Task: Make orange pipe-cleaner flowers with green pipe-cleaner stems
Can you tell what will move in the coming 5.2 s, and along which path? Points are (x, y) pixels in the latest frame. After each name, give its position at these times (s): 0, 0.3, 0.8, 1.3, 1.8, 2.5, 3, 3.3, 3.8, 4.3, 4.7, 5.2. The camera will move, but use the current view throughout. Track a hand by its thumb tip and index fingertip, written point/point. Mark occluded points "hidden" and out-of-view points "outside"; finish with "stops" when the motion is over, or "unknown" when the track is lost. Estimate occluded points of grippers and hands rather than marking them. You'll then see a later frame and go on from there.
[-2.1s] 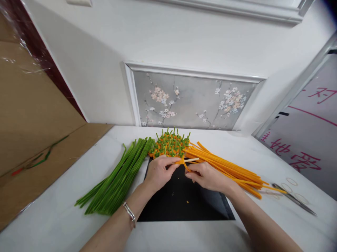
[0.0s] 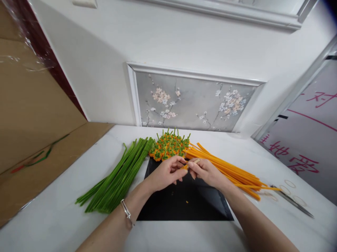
thin wooden stick: (190, 164) (188, 162) (187, 162) (184, 165) (193, 173) (185, 164) (186, 168) (192, 172) (192, 170) (186, 163) (187, 165) (193, 171)
left hand: (187, 169)/(188, 166) (184, 167)/(185, 167) (182, 167)/(186, 163) (180, 168)/(183, 166) (186, 174)/(190, 173) (179, 168)/(185, 164) (180, 169)/(187, 167) (184, 174)/(190, 170) (184, 172)/(190, 163) (180, 166)/(185, 162) (181, 167)/(185, 165) (186, 172)/(190, 170)
right hand: (188, 162)/(196, 179) (188, 166)/(190, 175) (188, 173)/(190, 177) (188, 169)/(186, 172) (191, 164)/(187, 163) (189, 181)/(193, 185) unknown

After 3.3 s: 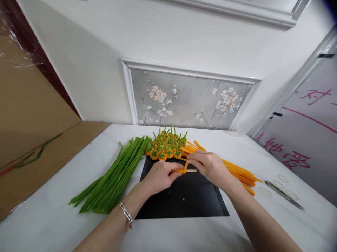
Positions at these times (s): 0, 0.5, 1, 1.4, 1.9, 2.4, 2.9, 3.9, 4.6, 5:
thin wooden stick: (188, 171) (189, 168) (183, 161) (183, 164) (189, 169) (187, 164) (183, 160) (190, 172) (186, 160) (184, 161)
left hand: (180, 173)/(186, 169) (180, 171)/(186, 162) (176, 165)/(181, 160) (178, 166)/(182, 164) (182, 171)/(186, 169) (179, 166)/(185, 161) (178, 164)/(183, 160) (184, 173)/(188, 174) (181, 164)/(185, 159) (178, 164)/(182, 159)
right hand: (189, 159)/(186, 161) (189, 166)/(191, 175) (187, 176)/(193, 182) (186, 172)/(190, 179) (189, 159)/(186, 159) (190, 166)/(190, 171) (187, 173)/(194, 179) (189, 159)/(189, 163) (187, 169)/(192, 177) (190, 170)/(195, 178)

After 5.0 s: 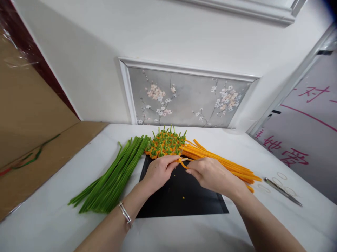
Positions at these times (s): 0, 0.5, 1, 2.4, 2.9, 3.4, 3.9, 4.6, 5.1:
orange pipe cleaner: (182, 163) (186, 165) (184, 161) (180, 160) (178, 162) (178, 157) (185, 166) (182, 162) (175, 162)
thin wooden stick: (183, 160) (189, 165) (188, 159) (182, 160) (181, 161) (175, 155) (185, 166) (185, 161) (180, 160)
left hand: (177, 163)/(182, 158) (181, 168)/(187, 165) (181, 164)/(186, 161) (182, 161)/(182, 169) (186, 167)/(186, 162) (177, 159)/(179, 156) (180, 168)/(185, 166) (182, 165)/(188, 158) (180, 163)/(182, 160)
right hand: (189, 169)/(195, 176) (190, 157)/(187, 159) (192, 161)/(189, 168) (185, 158)/(187, 173) (186, 157)/(190, 172) (186, 168)/(194, 177) (189, 159)/(189, 162) (191, 162)/(189, 166) (185, 159)/(187, 168)

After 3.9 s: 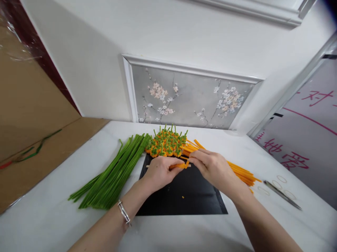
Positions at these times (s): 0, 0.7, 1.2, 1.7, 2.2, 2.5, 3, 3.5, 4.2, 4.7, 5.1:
orange pipe cleaner: (185, 165) (183, 162) (176, 161) (176, 159) (177, 158) (178, 162) (188, 167) (181, 165) (180, 166) (185, 168) (183, 167)
thin wooden stick: (185, 166) (186, 160) (181, 160) (182, 158) (179, 153) (180, 157) (191, 169) (188, 163) (183, 164) (188, 169) (188, 166)
left hand: (181, 167)/(185, 165) (183, 165)/(188, 157) (181, 162)/(183, 159) (179, 163)/(183, 162) (176, 158)/(179, 157) (176, 161)/(181, 156) (185, 171)/(189, 173) (181, 167)/(186, 158) (177, 166)/(183, 163) (181, 171)/(183, 175) (181, 169)/(186, 170)
right hand: (190, 159)/(189, 162) (192, 162)/(190, 166) (186, 159)/(188, 167) (189, 156)/(187, 163) (187, 168)/(191, 175) (188, 170)/(191, 176) (193, 153)/(194, 160) (189, 165)/(192, 172) (187, 166)/(186, 170) (190, 157)/(190, 161) (190, 162)/(193, 169)

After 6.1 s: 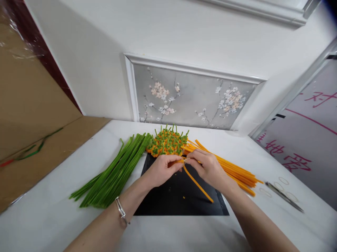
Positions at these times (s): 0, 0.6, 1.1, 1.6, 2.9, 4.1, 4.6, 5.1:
orange pipe cleaner: (184, 167) (177, 158) (185, 166) (189, 171) (184, 164) (182, 159) (188, 165) (188, 167)
thin wooden stick: (183, 160) (176, 152) (180, 166) hidden (176, 164) (178, 157) (181, 165) (183, 167)
left hand: (183, 163)/(186, 167) (174, 155)/(178, 156) (181, 167)/(186, 168) unknown
right hand: (187, 159)/(186, 161) (187, 169)/(191, 178) (192, 160)/(194, 166) (193, 156)/(196, 162) (191, 160)/(192, 163) (190, 172)/(196, 178) (195, 156)/(197, 161) (193, 162)/(196, 170)

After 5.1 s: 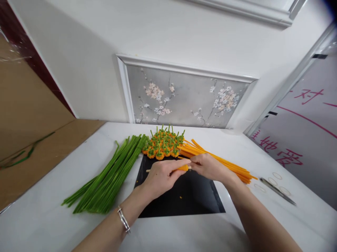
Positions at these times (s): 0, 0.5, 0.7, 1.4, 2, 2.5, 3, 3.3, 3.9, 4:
orange pipe cleaner: (184, 168) (176, 163) (174, 165) (174, 158) (176, 157) (182, 164) (181, 167) (176, 161) (174, 166) (175, 166)
thin wooden stick: (179, 168) (169, 165) (168, 166) (170, 154) (170, 155) (172, 166) (172, 168) (167, 162) (165, 167) (165, 167)
left hand: (182, 170)/(190, 160) (181, 165)/(184, 164) (178, 165)/(182, 166) (174, 157)/(177, 158) (173, 158)/(177, 160) (182, 167)/(187, 167) (184, 170)/(185, 170) (175, 163)/(178, 159) (173, 167)/(177, 166) (174, 168)/(178, 167)
right hand: (189, 162)/(192, 170) (183, 161)/(188, 171) (183, 161)/(188, 171) (182, 164)/(181, 169) (191, 163)/(190, 168) (187, 158)/(184, 160) (187, 157)/(188, 163) (182, 164)/(183, 171) (180, 167)/(178, 170) (180, 164)/(178, 167)

